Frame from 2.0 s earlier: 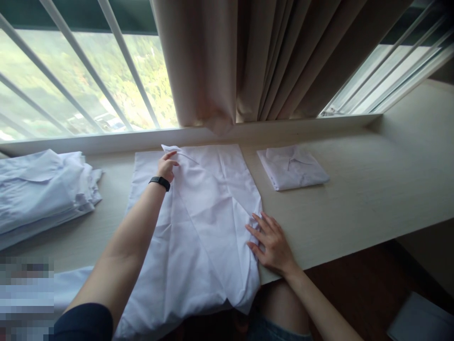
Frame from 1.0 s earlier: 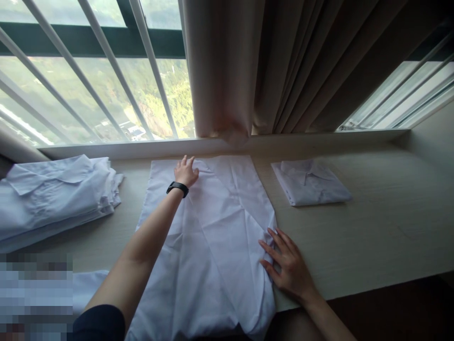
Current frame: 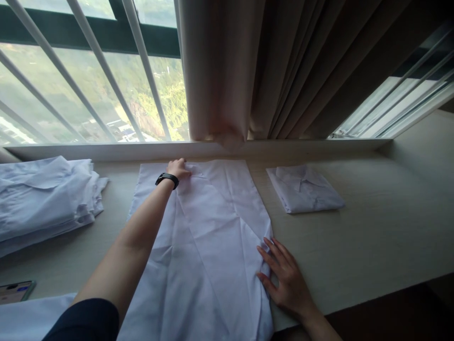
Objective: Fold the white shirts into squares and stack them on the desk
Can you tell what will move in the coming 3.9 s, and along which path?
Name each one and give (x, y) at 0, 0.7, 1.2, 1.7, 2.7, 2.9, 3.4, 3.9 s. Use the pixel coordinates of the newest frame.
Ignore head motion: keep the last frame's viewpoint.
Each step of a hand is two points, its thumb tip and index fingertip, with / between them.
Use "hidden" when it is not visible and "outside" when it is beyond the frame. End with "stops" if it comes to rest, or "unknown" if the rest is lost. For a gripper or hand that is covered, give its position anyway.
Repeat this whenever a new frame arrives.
white long-sleeved shirt: (199, 246) (188, 265) (192, 270) (194, 266) (195, 278) (195, 277) (195, 283) (194, 275)
left hand: (191, 174)/(187, 163) (227, 314)/(227, 315) (236, 316)/(232, 303) (233, 301)/(231, 300) (226, 303)/(229, 296) (225, 305)/(229, 302) (233, 314)/(237, 303) (224, 294)/(223, 304)
right hand: (262, 273)/(259, 248) (267, 291)/(261, 274) (239, 311)/(238, 297) (236, 310)/(241, 300) (237, 315)/(240, 295) (239, 314)/(240, 290) (240, 322)/(239, 292) (233, 311)/(235, 300)

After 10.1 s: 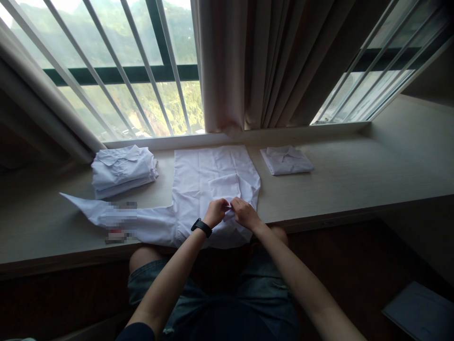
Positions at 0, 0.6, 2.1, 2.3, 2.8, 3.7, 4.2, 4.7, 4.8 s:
left hand: (229, 208)/(230, 206) (227, 205)/(228, 205) (199, 171)/(200, 173) (195, 170)/(197, 171) (195, 182)/(191, 176) (206, 201)/(207, 189) (207, 200)/(206, 192) (206, 206)/(207, 196) (197, 212)/(196, 201)
right hand: (237, 209)/(231, 208) (234, 205)/(232, 205) (212, 179)/(213, 165) (215, 175)/(216, 172) (207, 154)/(211, 152) (198, 161)/(198, 157) (239, 195)/(240, 187) (238, 205)/(238, 195) (239, 205)/(238, 195)

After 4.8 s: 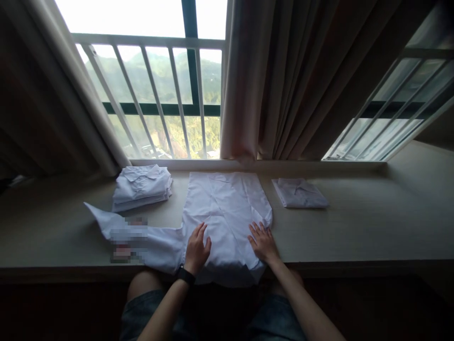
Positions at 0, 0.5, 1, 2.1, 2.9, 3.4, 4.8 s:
white long-sleeved shirt: (227, 224) (226, 228) (227, 229) (227, 226) (224, 231) (229, 227) (215, 241)
left hand: (208, 238)/(207, 226) (143, 264)/(143, 266) (133, 253)/(135, 258) (82, 227)/(98, 224) outside unknown
right hand: (250, 236)/(249, 225) (252, 240)/(253, 229) (252, 242)/(252, 230) (252, 243)/(253, 232) (252, 245)/(252, 234) (252, 243)/(252, 233) (197, 143)/(187, 141)

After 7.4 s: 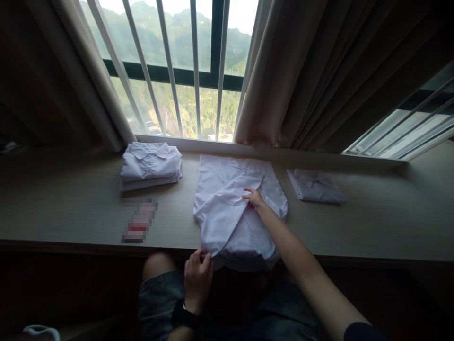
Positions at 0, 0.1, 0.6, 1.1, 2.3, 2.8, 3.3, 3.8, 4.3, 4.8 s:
left hand: (208, 260)/(210, 255) (209, 259)/(211, 257) (235, 259)/(236, 265) (218, 215)/(215, 205) (216, 216)/(209, 208) (216, 215)/(209, 206) (216, 215)/(208, 206) (215, 214)/(209, 206) (210, 217)/(208, 212) (211, 215)/(207, 208)
right hand: (240, 197)/(242, 190) (239, 197)/(240, 190) (248, 196)/(248, 185) (258, 177)/(256, 178) (266, 165)/(270, 157) (254, 162)/(255, 157) (257, 160)/(258, 156) (279, 226)/(289, 217) (284, 241)/(277, 235) (245, 178)/(242, 176)

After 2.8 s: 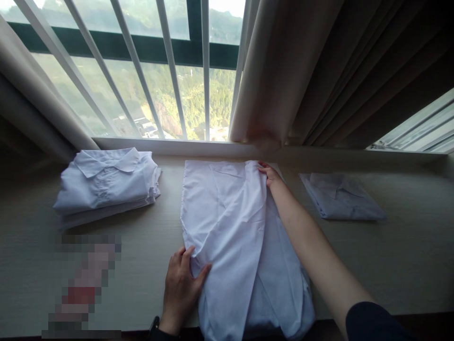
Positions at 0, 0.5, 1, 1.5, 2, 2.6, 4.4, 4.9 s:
white long-sleeved shirt: (243, 244) (243, 244) (245, 248) (249, 257) (247, 255) (245, 243) stops
left hand: (206, 263)/(195, 248) (206, 262)/(194, 247) (205, 264)/(195, 249) (197, 268)/(193, 259) (198, 267)/(191, 254) (200, 261)/(193, 245) stops
right hand: (257, 168)/(259, 161) (261, 165)/(262, 160) (304, 274)/(317, 257) (313, 300)/(300, 286) (248, 197)/(243, 192) (246, 170)/(244, 165) (256, 168)/(258, 166) (260, 164)/(264, 160)

